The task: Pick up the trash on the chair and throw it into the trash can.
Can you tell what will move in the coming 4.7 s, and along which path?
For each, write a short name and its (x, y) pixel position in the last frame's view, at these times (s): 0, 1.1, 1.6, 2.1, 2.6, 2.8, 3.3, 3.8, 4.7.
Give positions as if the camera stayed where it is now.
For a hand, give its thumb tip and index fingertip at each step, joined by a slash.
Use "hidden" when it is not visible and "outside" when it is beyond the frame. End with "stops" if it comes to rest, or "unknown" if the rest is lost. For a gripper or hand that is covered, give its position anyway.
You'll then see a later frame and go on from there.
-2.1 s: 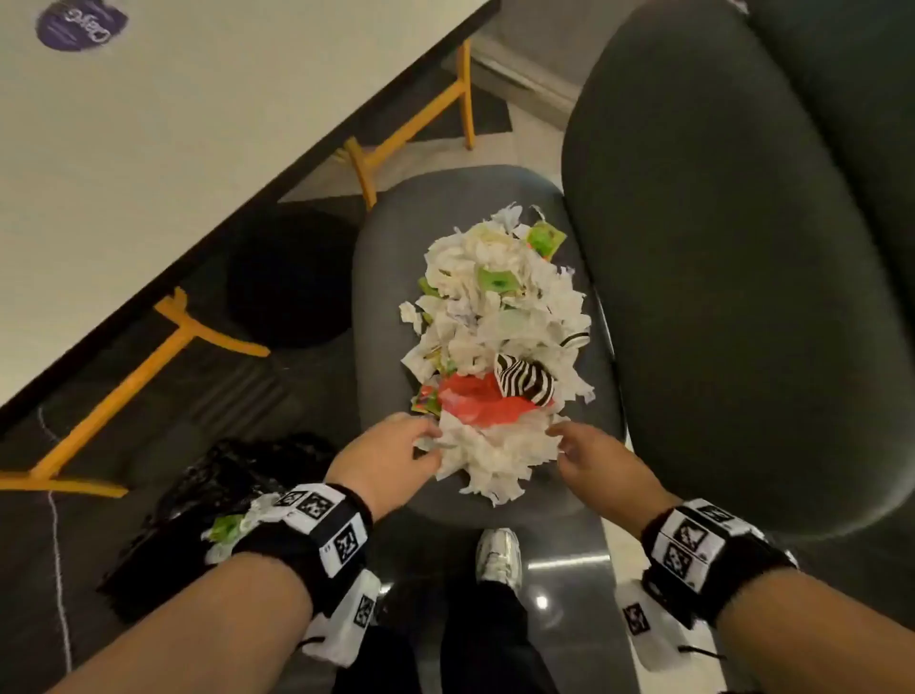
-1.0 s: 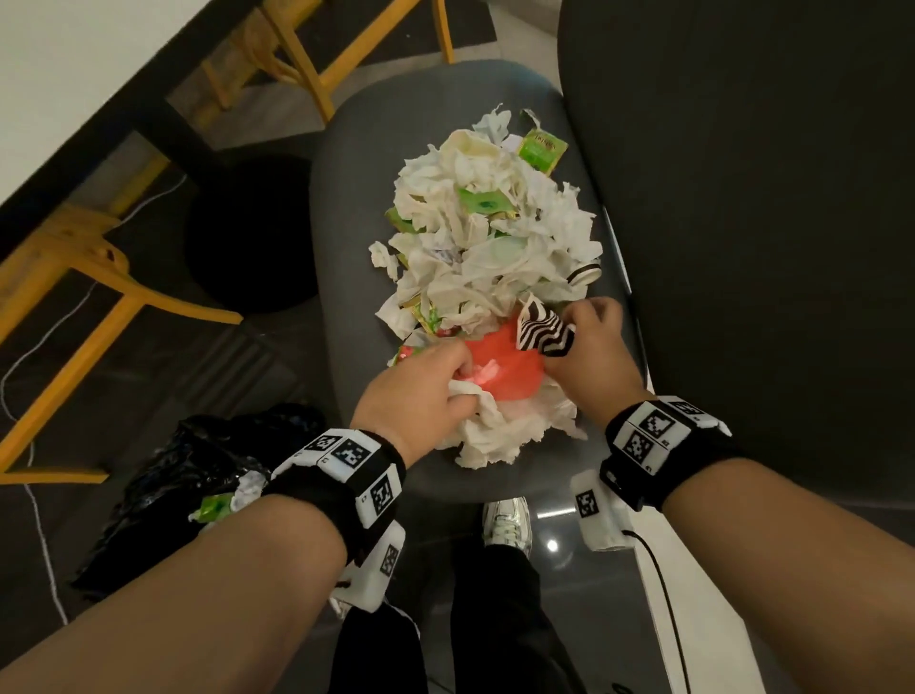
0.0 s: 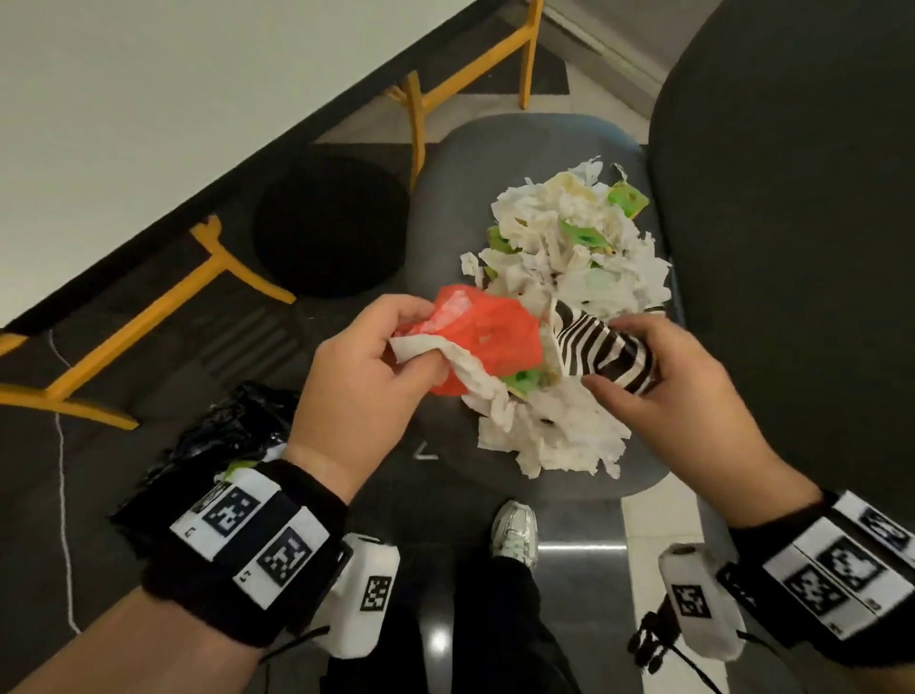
red wrapper with tissue: (476, 338) (230, 488) (247, 485) stops
zebra-striped paper cup: (602, 351) (289, 444) (280, 475) (280, 475) (280, 475) (280, 475) hidden hidden hidden
white tissue wad with green wrapper: (558, 426) (558, 426) (558, 426) (558, 426) (553, 414) (544, 424) (566, 383) (515, 350) (190, 487)
left hand: (443, 355)/(442, 316) (110, 527)/(107, 507) (144, 529)/(152, 520) (439, 413)/(443, 400) (518, 445)/(521, 374) (505, 412)/(519, 384) (510, 362)/(528, 325) (458, 339)/(463, 310) (153, 512)/(158, 513)
right hand: (587, 382)/(605, 326) (190, 504)/(193, 449) unknown

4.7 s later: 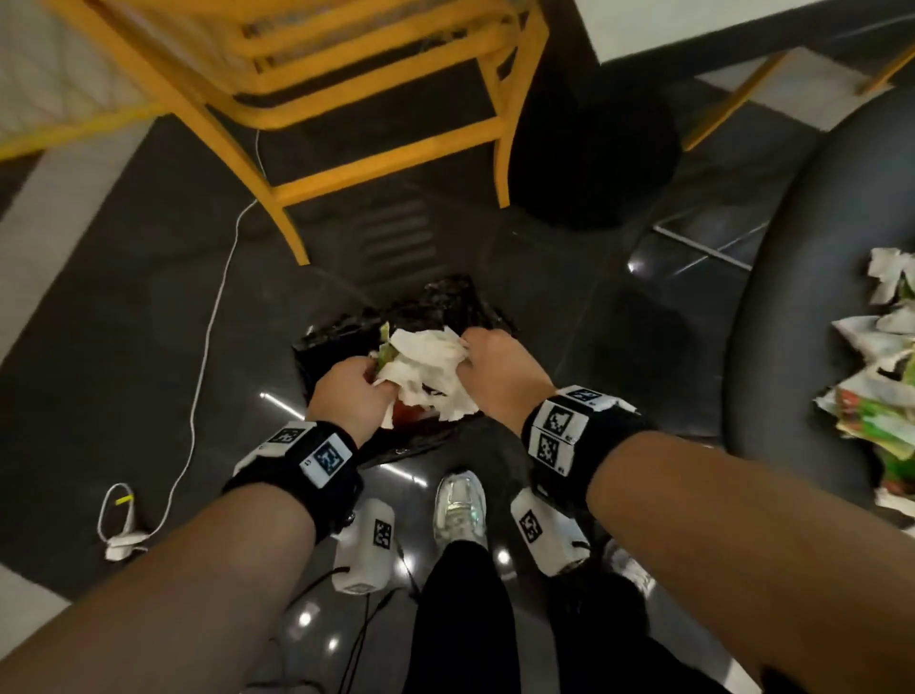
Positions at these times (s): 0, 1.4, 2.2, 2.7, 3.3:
small green snack wrapper: (875, 421) (875, 421) (888, 406) (896, 397) (511, 346)
long white tissue piece: hidden outside outside outside (727, 344)
left hand: (395, 382)/(394, 385) (810, 449)/(811, 433) outside outside (592, 376)/(603, 377)
right hand: (466, 364)/(466, 360) outside outside outside (831, 398)/(803, 380)

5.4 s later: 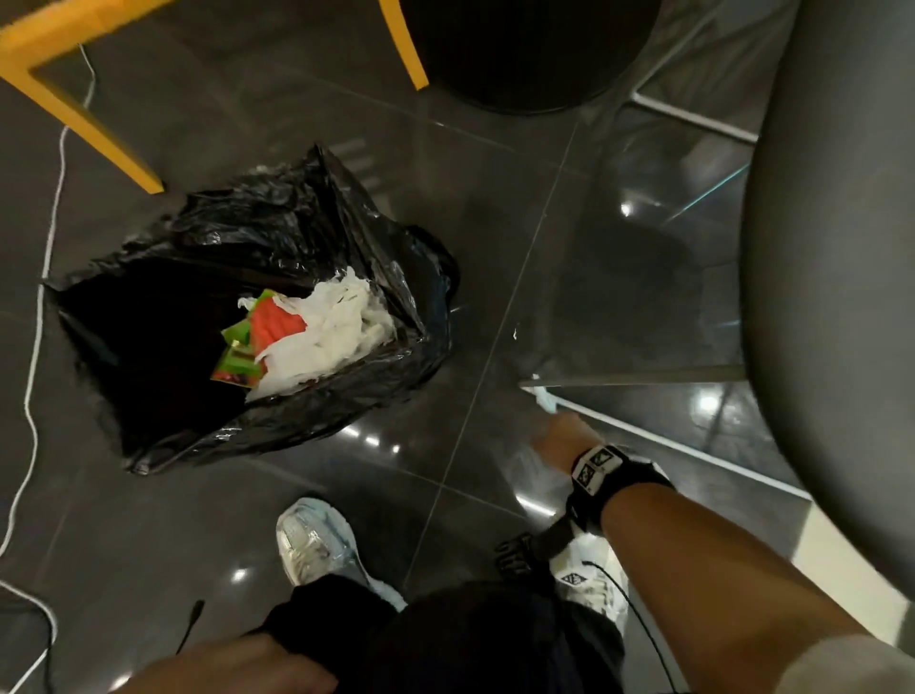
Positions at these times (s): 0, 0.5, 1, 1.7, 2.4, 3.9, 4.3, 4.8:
crumpled tissue with green-red wrapper: outside outside outside outside outside (550, 166) (37, 263) (94, 293)
tissue strip with green wrapper: outside outside outside outside outside hidden (172, 226) (160, 215)

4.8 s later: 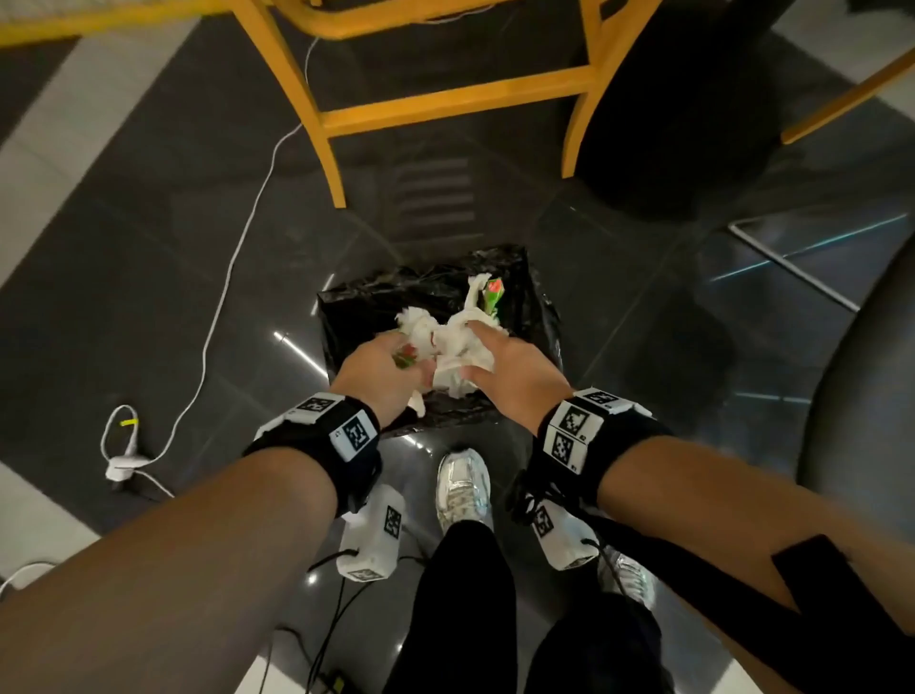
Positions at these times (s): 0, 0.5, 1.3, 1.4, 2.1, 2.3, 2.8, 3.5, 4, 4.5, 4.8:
crumpled tissue with green-red wrapper: (413, 341) (465, 352) hidden hidden hidden hidden hidden hidden hidden hidden hidden
tissue strip with green wrapper: (476, 312) (505, 338) hidden hidden hidden hidden hidden hidden hidden hidden hidden
green wrapper with crumpled tissue: outside outside outside outside outside outside outside outside (723, 295) (414, 348) (404, 336)
crumpled white tissue: hidden hidden hidden hidden outside outside outside outside (913, 307) (502, 347) (485, 336)
left hand: (433, 358)/(417, 344) (447, 358)/(451, 357) outside outside outside outside outside outside (743, 284)/(799, 232) (396, 338)/(398, 310) (416, 343)/(396, 317)
right hand: (467, 369)/(471, 320) (559, 396)/(545, 378) outside outside outside outside outside outside (907, 322)/outside (527, 346)/(516, 327) (483, 376)/(483, 327)

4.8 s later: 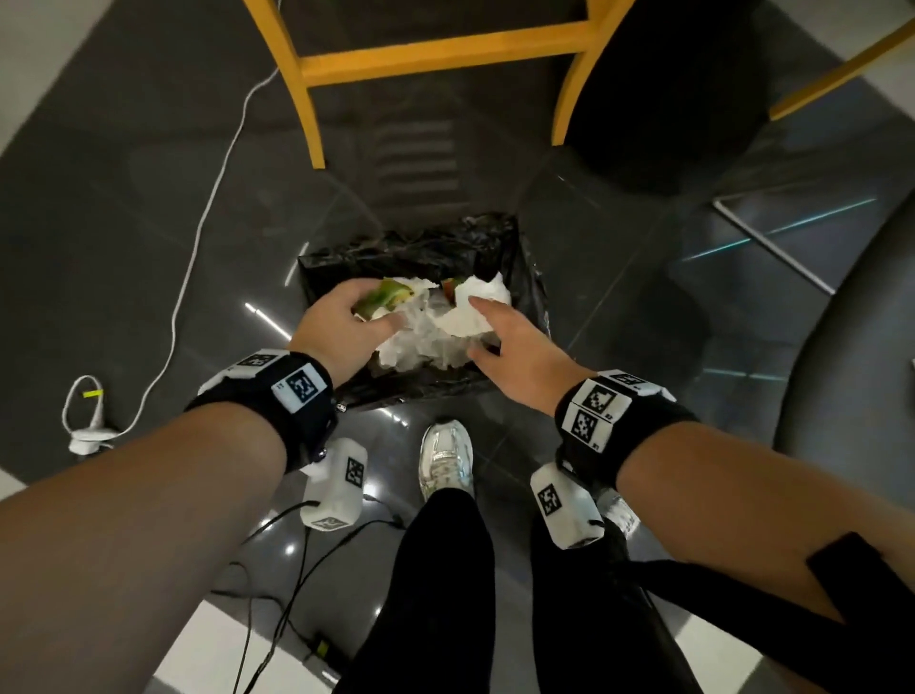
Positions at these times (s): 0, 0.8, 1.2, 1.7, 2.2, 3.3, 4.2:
green wrapper with crumpled tissue: (392, 303) hidden hidden hidden hidden hidden (878, 451)
crumpled white tissue: (476, 305) hidden hidden hidden hidden hidden (888, 436)
left hand: (406, 310)/(384, 283) (867, 316)/(872, 313) outside outside outside outside outside
right hand: (474, 345)/(474, 295) outside outside outside outside outside outside

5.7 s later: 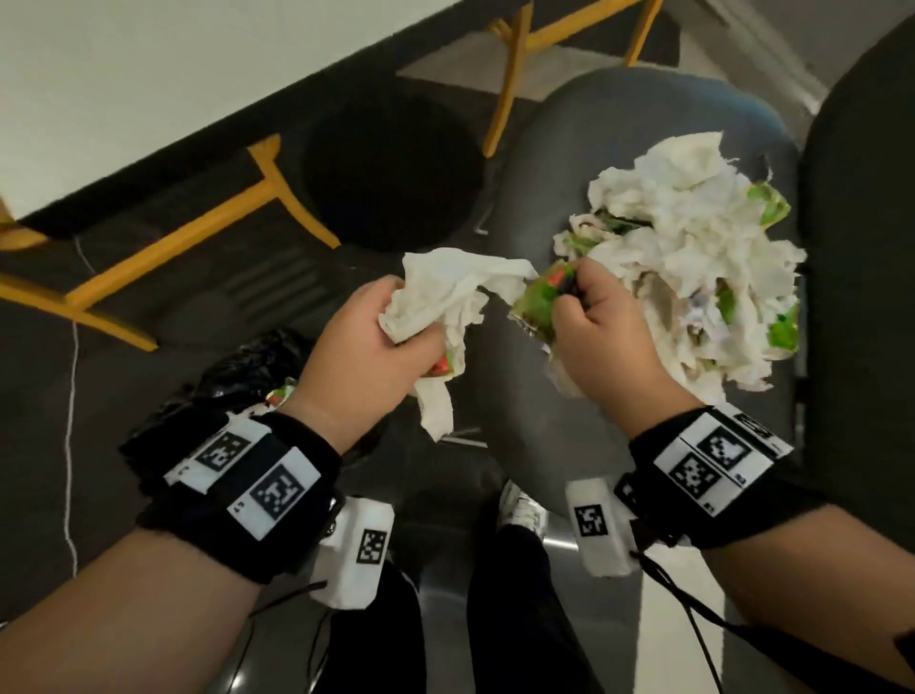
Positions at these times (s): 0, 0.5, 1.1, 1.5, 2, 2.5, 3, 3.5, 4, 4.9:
large tissue with green-red wrapper: (440, 308) (253, 415) (242, 435) (256, 432) stops
green wrapper with tissue scrap: (543, 303) (249, 384) (196, 410) (219, 406) hidden hidden hidden hidden hidden hidden
torn white tissue: hidden hidden hidden hidden hidden (663, 373) (648, 388) (633, 396) (662, 420) (577, 405)
torn white tissue: hidden hidden hidden hidden hidden (710, 387) (671, 394) (669, 403) (757, 417) (679, 391)
left hand: (440, 325)/(432, 318) (202, 434)/(197, 424) (172, 427)/(160, 439) (157, 441)/(166, 435) (419, 329)/(425, 331) (682, 371)/(666, 331) (644, 376)/(641, 360) (634, 432)/(628, 362) (645, 419)/(654, 409) (560, 370)/(578, 375)
right hand: (566, 302)/(550, 303) (277, 365)/(259, 354) (213, 417)/(216, 388) (268, 395)/(268, 383) (564, 358)/(548, 347) (747, 374)/(740, 362) (663, 431)/(660, 400) (649, 432)/(667, 378) (763, 446)/(792, 440) (682, 362)/(652, 361)

